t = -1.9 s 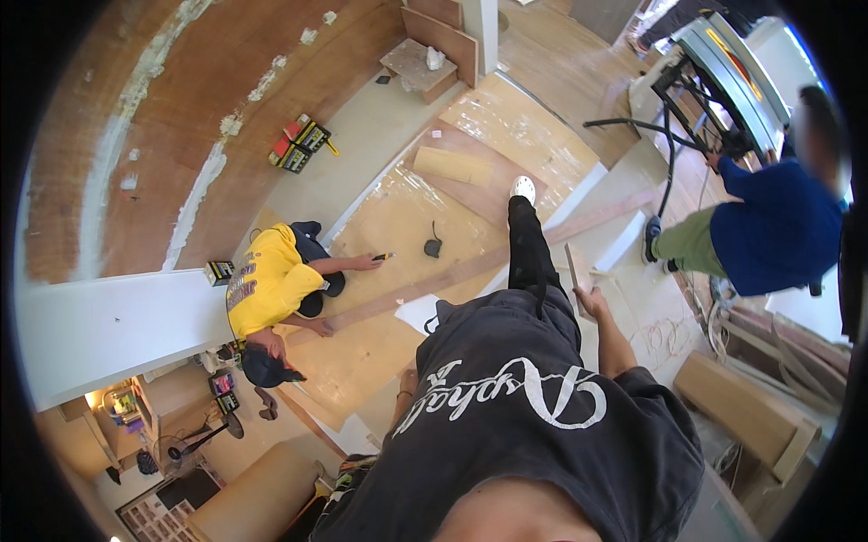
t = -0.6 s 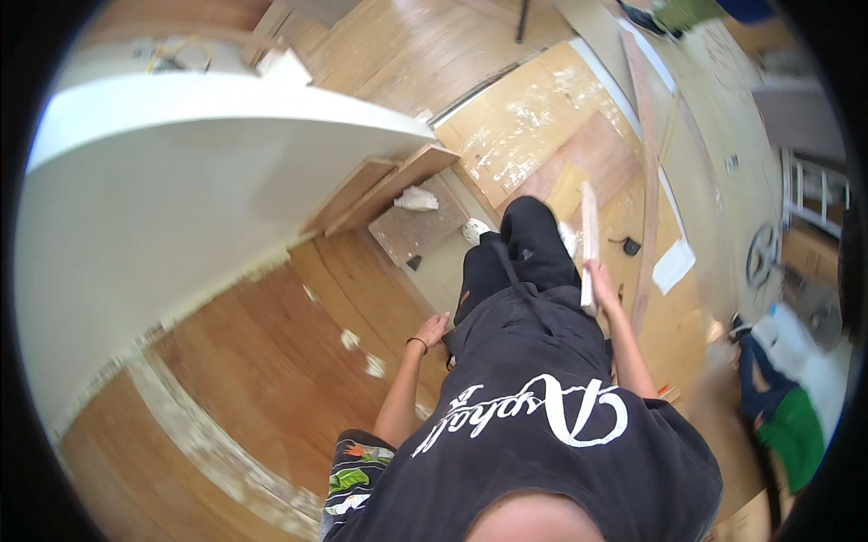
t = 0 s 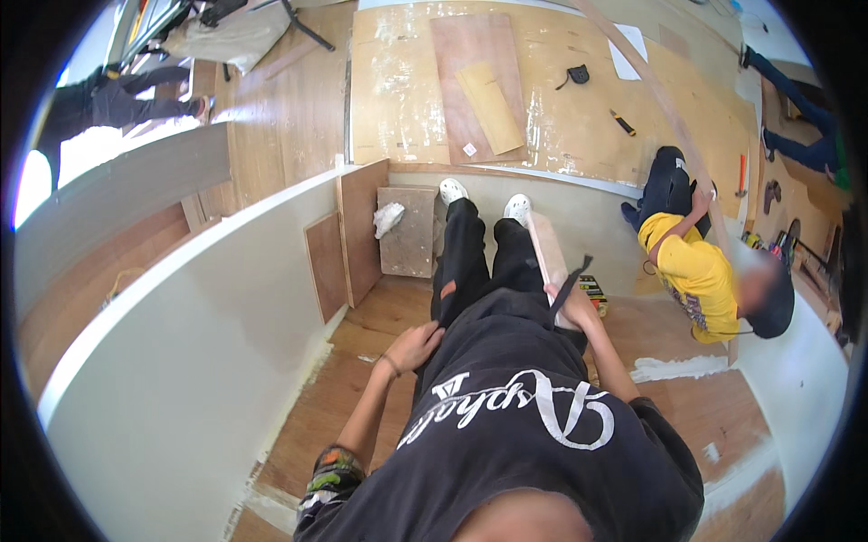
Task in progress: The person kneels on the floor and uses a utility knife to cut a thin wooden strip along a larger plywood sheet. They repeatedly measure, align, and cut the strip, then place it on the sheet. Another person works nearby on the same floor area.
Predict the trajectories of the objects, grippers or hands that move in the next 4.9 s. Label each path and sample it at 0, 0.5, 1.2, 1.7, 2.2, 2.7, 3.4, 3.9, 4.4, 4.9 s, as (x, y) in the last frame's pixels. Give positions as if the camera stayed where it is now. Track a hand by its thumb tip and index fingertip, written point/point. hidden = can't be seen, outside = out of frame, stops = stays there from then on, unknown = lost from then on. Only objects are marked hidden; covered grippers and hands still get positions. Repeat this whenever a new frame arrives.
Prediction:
flat wooden block: (551, 266) (484, 139) (463, 113) (462, 111) (452, 120) stops
thin wood veneer strip: hidden hidden hidden (473, 108) (473, 108) (475, 104) (474, 106) (477, 108) (472, 103) (421, 157)
left hand: (444, 331)/(436, 335) (446, 129)/(445, 137) (469, 104)/(445, 101) (465, 99)/(440, 99) (457, 109)/(430, 109) (462, 71)/(451, 69) (459, 69)/(451, 69) (456, 68)/(447, 68) (457, 66)/(454, 64) (391, 145)/(385, 143)
right hand: (547, 287)/(567, 278) (487, 171)/(508, 155) (496, 133)/(497, 123) (488, 134)/(490, 126) stops

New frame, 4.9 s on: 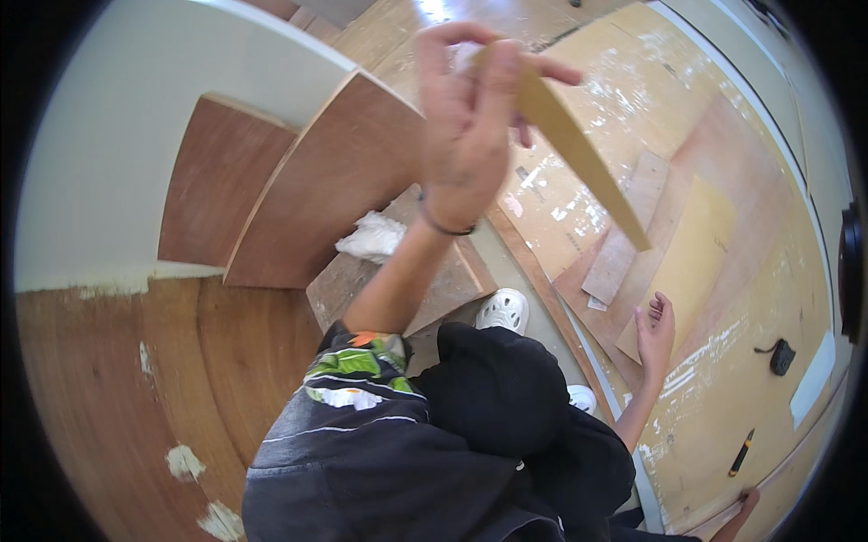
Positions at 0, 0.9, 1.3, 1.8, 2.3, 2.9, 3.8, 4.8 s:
flat wooden block: (627, 226) (627, 226) (627, 226) (627, 226) (627, 226) (604, 196) (625, 233) (609, 258)
thin wood veneer strip: (576, 152) (292, 81) (338, 59) (283, 44) (702, 325) (691, 302) (669, 267) (666, 254)
left hand: (506, 43)/(496, 31) (300, 116)/(291, 109) (339, 113)/(327, 108) (278, 84)/(263, 71) (635, 208)/(608, 168) (631, 165)/(595, 155) (638, 219)/(606, 186) (695, 189)/(681, 172)
right hand: (639, 305)/(657, 290) (384, 47)/(403, 36) (395, 50)/(416, 32) (408, 21)/outside (685, 323)/(686, 325) (588, 303)/(606, 300) (668, 271)/(680, 272) (664, 248)/(682, 244)

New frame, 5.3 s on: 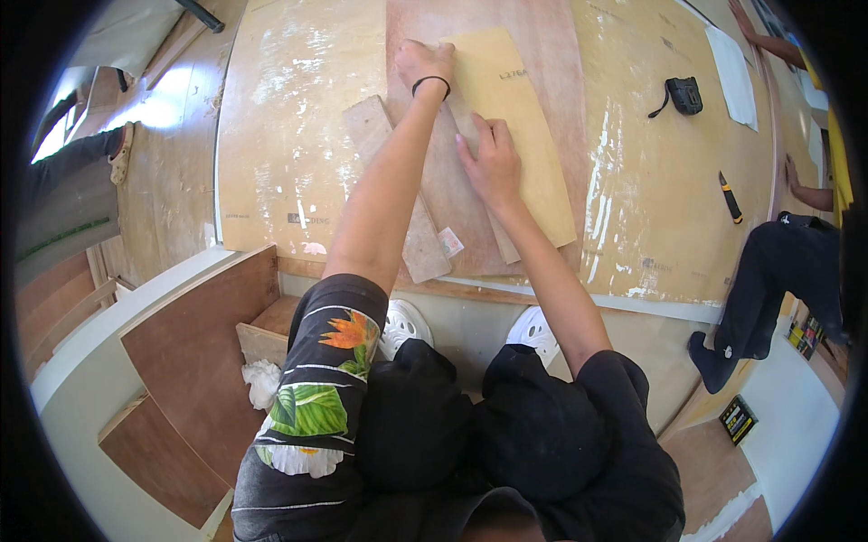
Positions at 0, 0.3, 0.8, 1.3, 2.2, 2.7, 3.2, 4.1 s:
thin wood veneer strip: (468, 135) (468, 137) (475, 144) (478, 144) (472, 141) (495, 72) (482, 108) (466, 151)
left hand: (446, 49)/(420, 50) (444, 49)/(426, 43) (433, 47)/(429, 47) (435, 47)/(432, 47) (469, 151)/(467, 139) (482, 161)/(477, 145) (458, 155)/(469, 137) (424, 57)/(403, 40)
right hand: (461, 139)/(475, 116) (460, 141)/(474, 117) (481, 184)/(491, 159) (484, 184)/(498, 153) (497, 195)/(502, 190) (564, 86)/(576, 90) unknown

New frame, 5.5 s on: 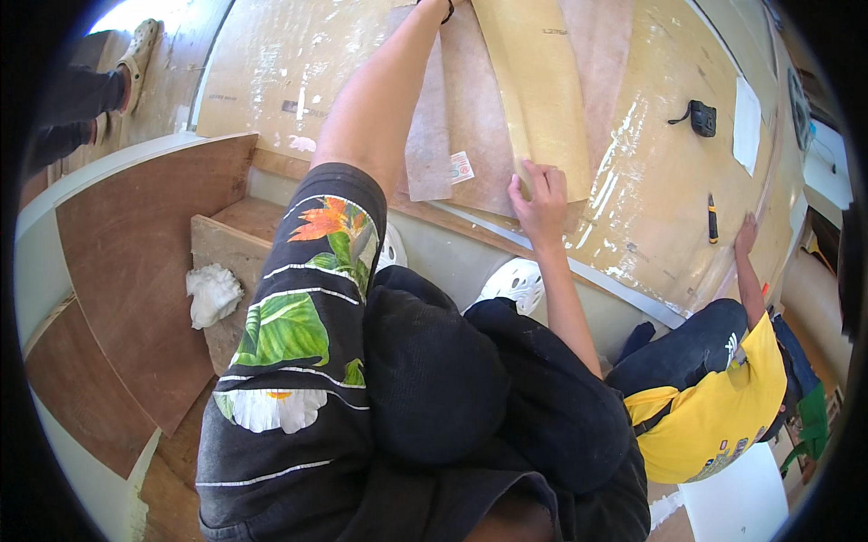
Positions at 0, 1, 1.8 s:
right hand: (518, 180)/(525, 162) (519, 182)/(526, 160) (530, 216)/(528, 186)

